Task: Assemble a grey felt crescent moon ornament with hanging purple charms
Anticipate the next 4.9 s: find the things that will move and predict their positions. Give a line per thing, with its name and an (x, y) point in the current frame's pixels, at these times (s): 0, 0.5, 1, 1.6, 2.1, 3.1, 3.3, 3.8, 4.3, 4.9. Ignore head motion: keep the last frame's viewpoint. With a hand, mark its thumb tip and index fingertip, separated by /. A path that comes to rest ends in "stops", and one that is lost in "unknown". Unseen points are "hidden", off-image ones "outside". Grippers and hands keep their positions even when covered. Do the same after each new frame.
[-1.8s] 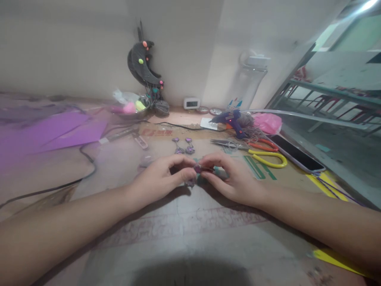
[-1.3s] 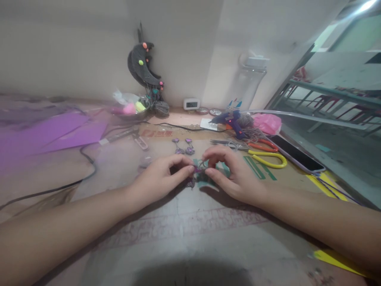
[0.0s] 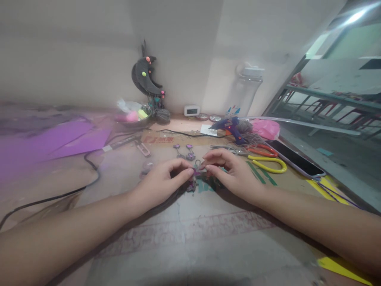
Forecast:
left hand: (194, 170)/(193, 178) (195, 171)/(195, 177) (195, 171)/(194, 178) (195, 171)/(195, 177) (194, 171)/(193, 178) (200, 172)/(196, 179) (198, 171)/(195, 177) (198, 171)/(197, 176) (198, 171)/(194, 171) (198, 173)/(200, 172)
right hand: (208, 166)/(205, 161) (206, 166)/(205, 172) (211, 166)/(211, 174) (211, 181)/(209, 183) (200, 181)/(203, 185) (207, 171)/(203, 175) (206, 171)/(202, 175) (205, 172)/(199, 173) (204, 172)/(202, 175) (205, 173)/(204, 177)

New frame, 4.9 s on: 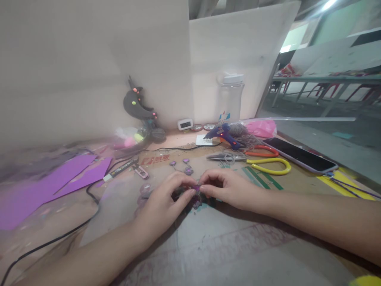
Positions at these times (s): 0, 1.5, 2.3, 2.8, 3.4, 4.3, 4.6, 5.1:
left hand: (193, 190)/(195, 188) (186, 180)/(181, 188) (193, 193)/(195, 191) (195, 191)/(193, 193) (195, 192)/(193, 193) (192, 189)/(192, 186) (193, 190)/(195, 185) (192, 191)/(191, 184)
right hand: (200, 189)/(200, 193) (200, 184)/(201, 188) (202, 182)/(200, 186) (200, 193)/(198, 196) (199, 194)/(198, 198) (201, 189)/(198, 193) stops

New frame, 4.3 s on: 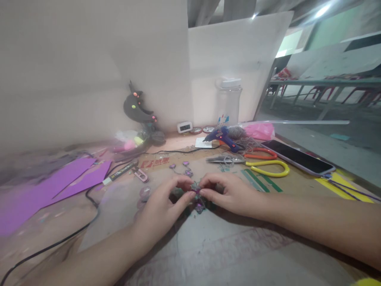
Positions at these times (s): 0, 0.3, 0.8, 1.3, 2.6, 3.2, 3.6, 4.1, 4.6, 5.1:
string of purple and grey felt charms: (198, 199) (198, 199) (199, 201) (199, 197) (196, 199) (202, 197) (210, 197) (214, 197) (214, 195) (211, 210)
grey felt crescent moon: hidden hidden hidden hidden hidden hidden (168, 211) (168, 211) (185, 210) (200, 186)
left hand: (192, 192)/(192, 188) (192, 193)/(194, 188) (192, 193)/(191, 187) (193, 188)/(192, 193) (192, 189)/(191, 191) (194, 189)/(198, 189) (180, 175)/(182, 173) (162, 180)/(164, 175) (176, 190)/(178, 190) (188, 168)/(192, 166)
right hand: (201, 192)/(198, 196) (201, 193)/(199, 197) (201, 193)/(199, 196) (201, 191)/(199, 191) (200, 188)/(192, 187) (208, 172)/(202, 174) (214, 170)/(208, 175) (212, 169)/(208, 174) (217, 173)/(207, 178) (214, 178)/(206, 183)

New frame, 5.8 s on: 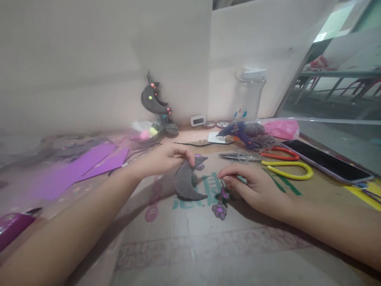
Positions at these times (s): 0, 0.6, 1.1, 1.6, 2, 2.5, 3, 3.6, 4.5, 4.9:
string of purple and grey felt charms: (222, 201) (221, 201) (221, 202) (220, 206) (220, 207) (222, 207) (222, 206) (209, 206) (197, 204) (197, 205)
grey felt crescent moon: (184, 184) (197, 180) (208, 187) (210, 187) (206, 141) (207, 151) (217, 184) (225, 185) (218, 187) (218, 187)
left hand: (190, 158)/(192, 168) (190, 163)/(199, 164) (197, 204)/(196, 192) (192, 195)/(197, 188) (200, 161)/(200, 157) (208, 167)/(205, 172) (211, 182)/(220, 179) (210, 220)/(221, 194) (207, 188)/(210, 188) (206, 190)/(206, 194)
right hand: (225, 176)/(218, 181) (224, 177)/(217, 182) (223, 178)/(216, 182) (224, 177)/(216, 181) (222, 178)/(216, 182) (226, 179)/(217, 184) (226, 180)/(218, 184) (221, 174)/(219, 176) (217, 181)/(218, 183) (216, 182)/(218, 183)

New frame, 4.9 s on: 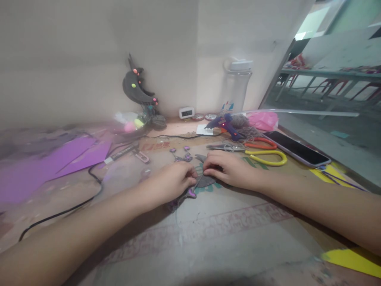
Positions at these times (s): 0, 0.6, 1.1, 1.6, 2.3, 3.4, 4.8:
string of purple and grey felt charms: (186, 195) (194, 187) (195, 186) (196, 167) (191, 159) (199, 172) (201, 183)
grey felt crescent moon: (205, 176) (208, 151) (207, 143) (193, 129) (188, 125) (194, 132) (198, 142)
left hand: (194, 180)/(194, 184) (201, 171)/(201, 173) (204, 163)/(203, 170) (195, 147)/(193, 153) (190, 143)/(189, 151) (196, 151)/(195, 157) (200, 156)/(197, 163)
right hand: (204, 171)/(205, 173) (207, 156)/(207, 141) (203, 151)/(204, 150) (213, 150)/(213, 132) (212, 164)/(210, 152) (201, 173)/(198, 166) (205, 165)/(207, 169)

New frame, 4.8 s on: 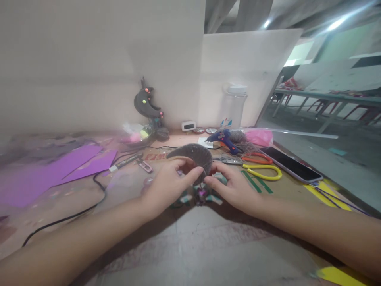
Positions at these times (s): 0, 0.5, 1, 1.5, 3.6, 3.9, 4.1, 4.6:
small pink thread snips: (144, 164) (144, 164) (144, 164) (144, 164) (151, 164) (173, 149) (187, 139) (210, 172)
left hand: (201, 168)/(198, 174) (206, 176)/(203, 184) (203, 171)/(202, 181) (201, 171)/(199, 177) (204, 176)/(203, 181) (202, 174)/(201, 181) (201, 173)/(200, 179) (197, 167)/(195, 173)
right hand: (205, 176)/(207, 180) (207, 172)/(215, 180) (207, 173)/(212, 178) (208, 170)/(211, 177) (156, 151)/(153, 152) unknown

